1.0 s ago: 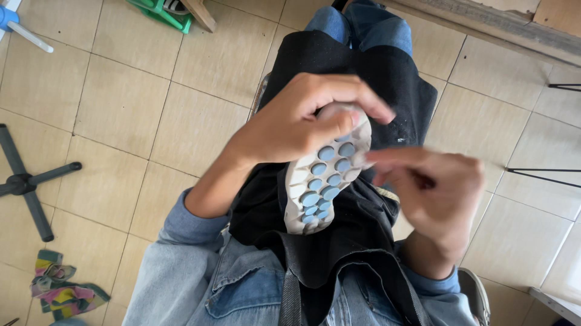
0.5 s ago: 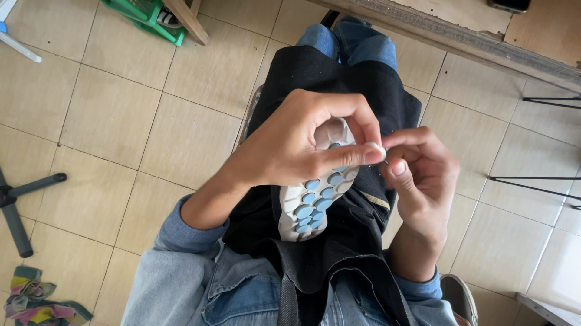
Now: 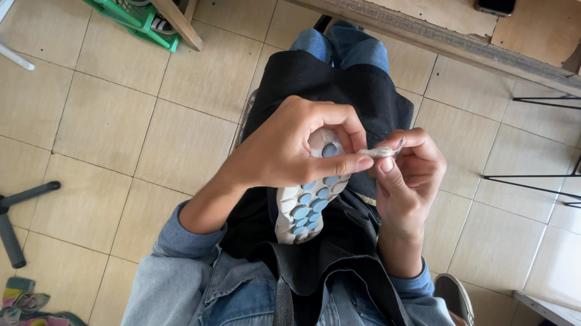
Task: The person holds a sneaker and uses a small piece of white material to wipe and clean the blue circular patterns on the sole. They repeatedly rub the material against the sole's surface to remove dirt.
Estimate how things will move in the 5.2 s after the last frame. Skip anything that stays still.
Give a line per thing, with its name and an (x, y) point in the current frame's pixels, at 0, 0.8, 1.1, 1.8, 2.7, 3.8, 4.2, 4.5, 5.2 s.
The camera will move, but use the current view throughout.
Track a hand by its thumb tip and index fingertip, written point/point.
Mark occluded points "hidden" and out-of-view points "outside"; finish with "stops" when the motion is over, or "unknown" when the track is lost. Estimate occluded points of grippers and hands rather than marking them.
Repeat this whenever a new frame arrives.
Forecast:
small white wad of material: (378, 152) (375, 141) (373, 138) (372, 138) (378, 133) (373, 131) (371, 134) (375, 123) (381, 134)
left hand: (371, 167)/(362, 158) (370, 150)/(369, 141) (379, 157)/(387, 131) (371, 159)/(373, 143) (367, 148)/(372, 139) (367, 131)/(370, 127) (363, 132)/(367, 130) (373, 125)/(367, 110) (370, 139)/(370, 137)
right hand: (381, 158)/(384, 152) (374, 145)/(388, 142) (373, 139)/(390, 138) (379, 134)/(390, 128) (378, 134)/(381, 126) (370, 136)/(377, 133) (371, 139)/(375, 135) (380, 133)/(386, 130) (397, 136)/(389, 131)

